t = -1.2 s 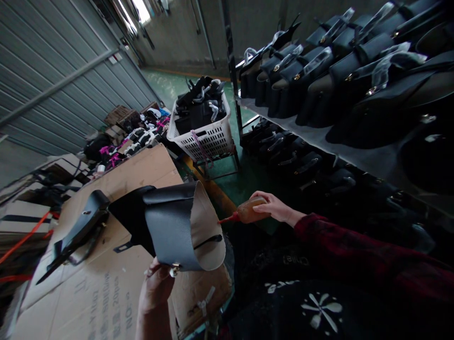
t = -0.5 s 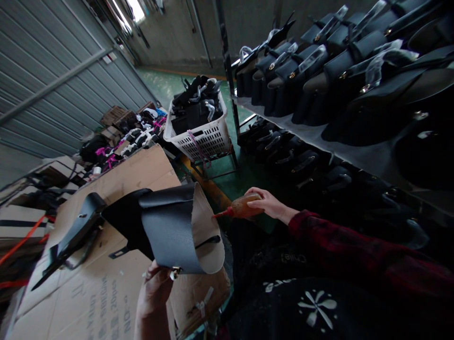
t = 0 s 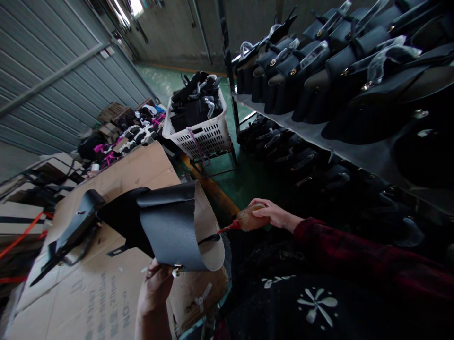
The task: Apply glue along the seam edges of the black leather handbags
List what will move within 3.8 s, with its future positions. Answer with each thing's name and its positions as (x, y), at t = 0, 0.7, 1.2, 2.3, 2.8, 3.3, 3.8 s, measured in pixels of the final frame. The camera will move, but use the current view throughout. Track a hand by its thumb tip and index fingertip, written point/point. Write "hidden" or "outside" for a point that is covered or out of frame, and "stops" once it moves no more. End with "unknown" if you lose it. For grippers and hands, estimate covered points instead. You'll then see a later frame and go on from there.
black leather handbag: (174, 227) (175, 243) (176, 245) (175, 252) (175, 252) (176, 251) hidden
glue squeeze bottle with red nozzle: (250, 218) (251, 213) (252, 222) (255, 221) (255, 226) (259, 224) (253, 222)
left hand: (169, 269)/(172, 259) (179, 276)/(171, 285) (180, 277)/(173, 285) (180, 279)/(172, 293) (181, 282)/(174, 291) (182, 283)/(173, 292) unknown
right hand: (253, 214)/(251, 209) (253, 210)/(253, 204) (256, 218)/(253, 213) (259, 219)/(256, 213) (260, 223)/(256, 216) (262, 223)/(259, 216) (258, 220)/(255, 213)

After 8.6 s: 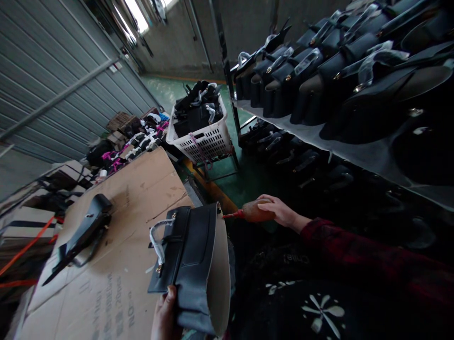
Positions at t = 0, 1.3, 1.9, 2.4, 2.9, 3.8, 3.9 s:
glue squeeze bottle with red nozzle: (255, 212) (258, 223) (260, 217) (260, 225) (257, 218) (264, 230) (263, 230)
right hand: (258, 206)/(258, 203) (261, 217)/(258, 215) (263, 210)/(262, 209) (262, 217)/(260, 215) (258, 212)/(256, 211) (266, 225)/(264, 222) (265, 224)/(263, 222)

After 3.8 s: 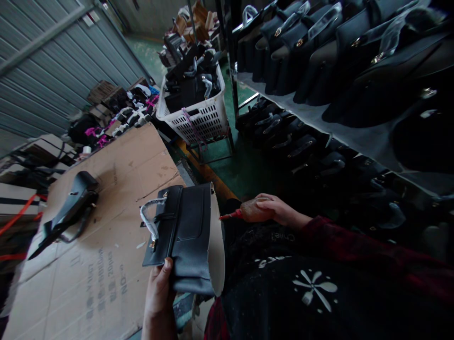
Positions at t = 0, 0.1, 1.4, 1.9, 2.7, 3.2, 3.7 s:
black leather handbag: (187, 238) (187, 238) (189, 230) (168, 219) (184, 217) stops
glue squeeze bottle with red nozzle: (254, 211) (253, 211) (262, 228) (257, 217) (250, 202) (252, 212) (255, 205)
left hand: (170, 256)/(172, 257) (170, 256)/(172, 257) (177, 253)/(174, 253) (153, 232)/(150, 226) (168, 233)/(171, 229) stops
right hand: (257, 205)/(255, 203) (256, 205)/(254, 203) (268, 223)/(261, 219) unknown

